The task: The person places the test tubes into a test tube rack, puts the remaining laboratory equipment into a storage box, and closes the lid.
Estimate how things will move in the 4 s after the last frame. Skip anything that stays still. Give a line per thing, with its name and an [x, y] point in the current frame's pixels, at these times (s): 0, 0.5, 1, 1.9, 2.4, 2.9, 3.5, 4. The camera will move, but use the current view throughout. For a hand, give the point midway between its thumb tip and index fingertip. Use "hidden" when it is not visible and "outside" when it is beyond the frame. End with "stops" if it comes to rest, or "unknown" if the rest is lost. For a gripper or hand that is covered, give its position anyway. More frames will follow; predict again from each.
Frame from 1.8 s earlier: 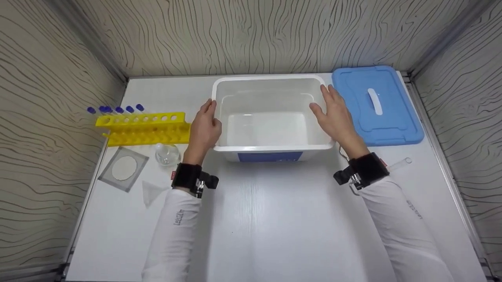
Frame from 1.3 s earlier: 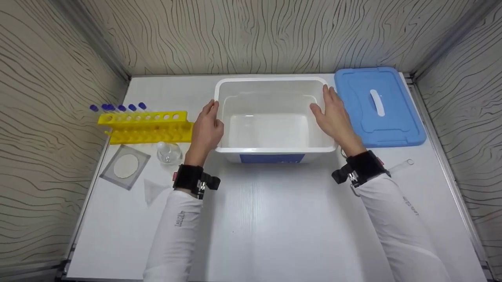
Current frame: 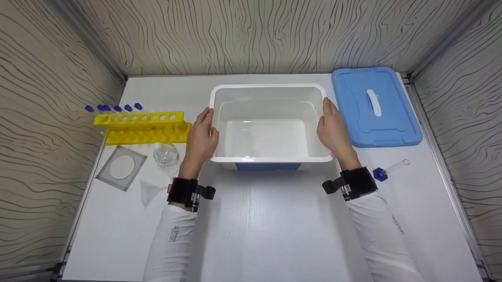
left hand: [220, 124] [218, 125] [218, 125] [179, 145] [172, 151] [170, 152] [172, 155] [166, 147]

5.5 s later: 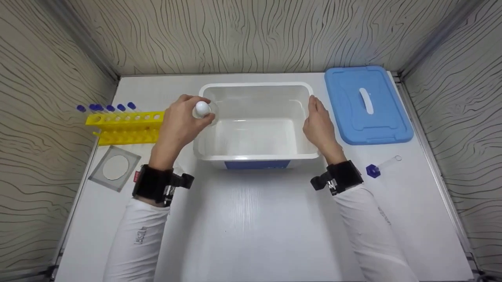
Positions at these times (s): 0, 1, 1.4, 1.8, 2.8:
glass alcohol lamp with white cap: [203, 115] [226, 139] [226, 138] [227, 141] [226, 137]
left hand: [217, 117] [236, 146] [235, 143] [230, 144] [236, 122]

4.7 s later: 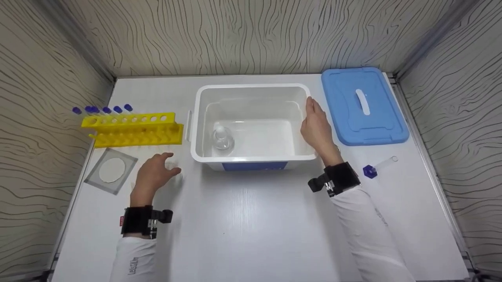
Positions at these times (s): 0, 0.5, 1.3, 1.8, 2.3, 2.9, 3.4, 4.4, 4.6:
small clear glass beaker: [173, 170] [173, 171] [170, 165] [164, 147] [174, 127] [204, 122] [214, 126] [221, 138] [222, 143]
left hand: [182, 168] [184, 174] [178, 168] [175, 148] [184, 129] [215, 125] [227, 131] [230, 147] [230, 151]

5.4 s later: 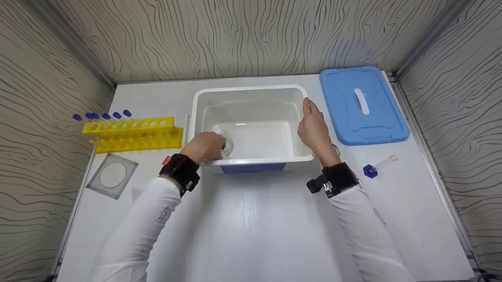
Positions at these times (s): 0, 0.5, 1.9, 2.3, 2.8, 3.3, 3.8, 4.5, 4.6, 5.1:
translucent plastic funnel: [136, 194] [136, 194] [136, 194] [136, 194] [136, 194] [136, 194] [147, 194] [165, 177] [167, 174] [165, 171]
left hand: [226, 161] [223, 162] [206, 134] [173, 149] [157, 180] [151, 187] [154, 185] [170, 167] stops

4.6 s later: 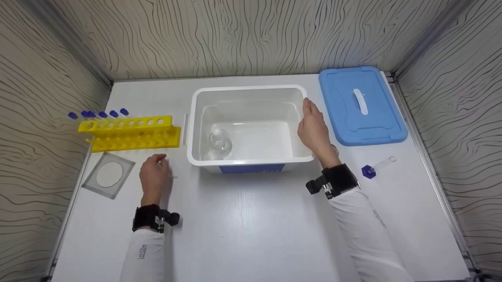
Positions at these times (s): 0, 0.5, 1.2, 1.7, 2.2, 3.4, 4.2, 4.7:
translucent plastic funnel: [166, 175] [165, 171] [167, 179] [166, 178] [157, 169] [177, 123] [214, 120] [231, 131]
left hand: [172, 164] [171, 164] [172, 176] [171, 174] [163, 166] [190, 120] [230, 120] [245, 135]

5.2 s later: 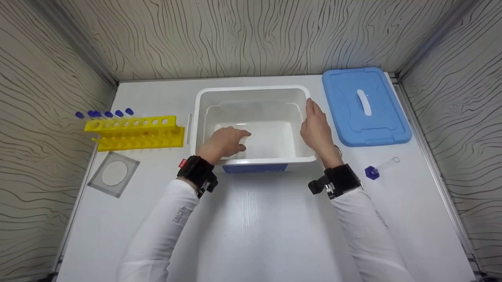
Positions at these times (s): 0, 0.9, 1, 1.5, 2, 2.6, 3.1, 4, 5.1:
translucent plastic funnel: [243, 143] [247, 153] stops
square wire gauze with white center: [114, 173] [114, 173] [114, 173] [114, 173] [114, 173] [114, 173] [113, 173] [146, 171] [171, 176]
left hand: [254, 148] [253, 143] [250, 139] [203, 124] [163, 135] [138, 161] [141, 175] [174, 179] [175, 169]

